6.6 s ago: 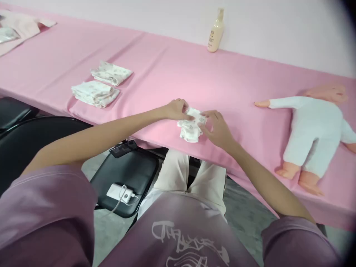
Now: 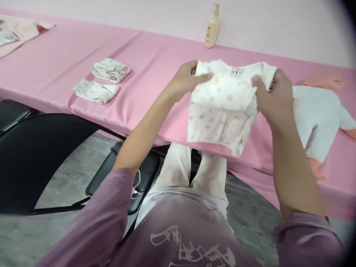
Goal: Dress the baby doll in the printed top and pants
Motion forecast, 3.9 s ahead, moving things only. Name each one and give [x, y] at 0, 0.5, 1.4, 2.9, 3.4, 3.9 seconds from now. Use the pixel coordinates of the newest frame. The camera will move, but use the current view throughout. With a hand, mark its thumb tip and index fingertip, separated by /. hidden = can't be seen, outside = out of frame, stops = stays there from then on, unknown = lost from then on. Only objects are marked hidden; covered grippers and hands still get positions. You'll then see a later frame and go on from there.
white printed baby top: [225, 105] [209, 97] [208, 94] stops
left hand: [219, 75]/[208, 74] [210, 90]/[207, 81] unknown
right hand: [252, 82]/[256, 83] [218, 84]/[223, 83] [194, 87]/[197, 84] unknown

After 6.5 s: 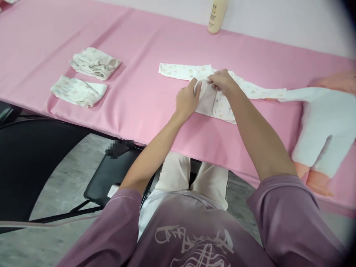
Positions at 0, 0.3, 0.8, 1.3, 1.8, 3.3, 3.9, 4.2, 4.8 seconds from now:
white printed baby top: [214, 98] [207, 93] [201, 92] [205, 92] [203, 89] [223, 89] [216, 88] [214, 91] [214, 91]
baby doll with white body: [328, 126] [328, 126] [328, 126] [328, 126] [328, 126] [328, 126] [328, 126] [328, 126] [334, 121]
left hand: [200, 84]/[200, 88] [184, 69]/[181, 82] [173, 81]/[165, 83] [190, 100]/[189, 92] [223, 90]/[222, 83] [250, 69]/[250, 69] [242, 90]/[247, 77] [256, 93]/[261, 85] [256, 99]/[262, 89]
right hand: [205, 78]/[209, 77] [196, 64]/[198, 68] [194, 71]/[196, 64] [209, 91]/[213, 80] [218, 116]/[218, 104] [260, 120]/[263, 121] [249, 124]/[255, 111] [286, 108]/[297, 94] [283, 106]/[278, 99]

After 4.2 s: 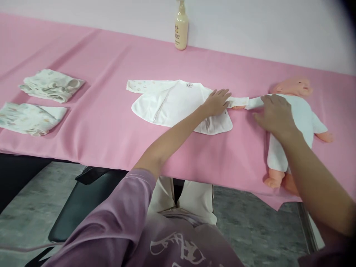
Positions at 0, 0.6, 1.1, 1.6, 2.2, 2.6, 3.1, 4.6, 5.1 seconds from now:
baby doll with white body: [295, 122] [295, 123] [295, 124] [292, 127] [292, 127] [292, 127] [292, 127] [292, 126] [261, 110]
left hand: [227, 102]/[230, 94] [228, 108]/[232, 98] [203, 116]/[208, 111] [147, 113]/[156, 102] [123, 121]/[133, 112] [146, 111]/[149, 101] [173, 94]/[171, 83] [259, 105]/[262, 100] unknown
right hand: [254, 114]/[261, 101] [252, 112]/[247, 106] [247, 110]/[240, 100] [210, 126]/[210, 110] [209, 127]/[209, 113] [211, 115]/[213, 101] [205, 100]/[212, 88] unknown

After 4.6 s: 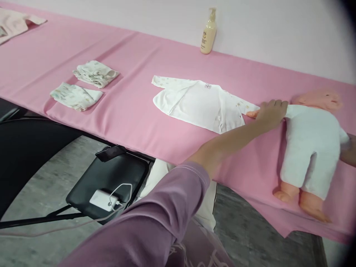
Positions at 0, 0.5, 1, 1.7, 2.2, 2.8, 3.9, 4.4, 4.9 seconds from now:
white printed baby top: [201, 105] [201, 105] [201, 105] [201, 105] [201, 105] [187, 106] [186, 104] stops
baby doll with white body: [313, 139] [278, 116] [238, 90] [215, 99] [209, 97] [209, 101] [213, 102] [215, 102] [216, 103]

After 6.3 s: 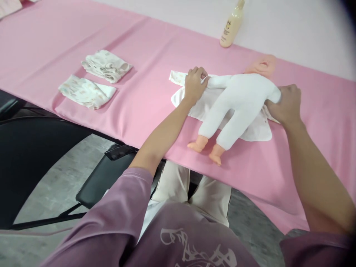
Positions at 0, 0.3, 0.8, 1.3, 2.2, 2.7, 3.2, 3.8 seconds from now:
white printed baby top: [207, 102] [203, 99] [240, 123] [242, 124] [242, 125] [240, 120] [239, 119] [235, 120]
baby doll with white body: [242, 98] [238, 95] [226, 95] [225, 96] [225, 95] [223, 95] [222, 88] [220, 89]
left hand: [211, 77]/[208, 80] [213, 73]/[208, 77] [211, 76]/[210, 78] [214, 75]/[213, 77] [215, 70]/[213, 74] [207, 57]/[209, 68] [251, 104]/[261, 96] [250, 101]/[260, 95]
right hand: [264, 102]/[267, 101] [258, 97]/[266, 89] [247, 98]/[253, 90] [241, 101]/[248, 95] [239, 101]/[248, 93] [251, 114]/[258, 101] [295, 95]/[276, 93] [247, 111]/[258, 104]

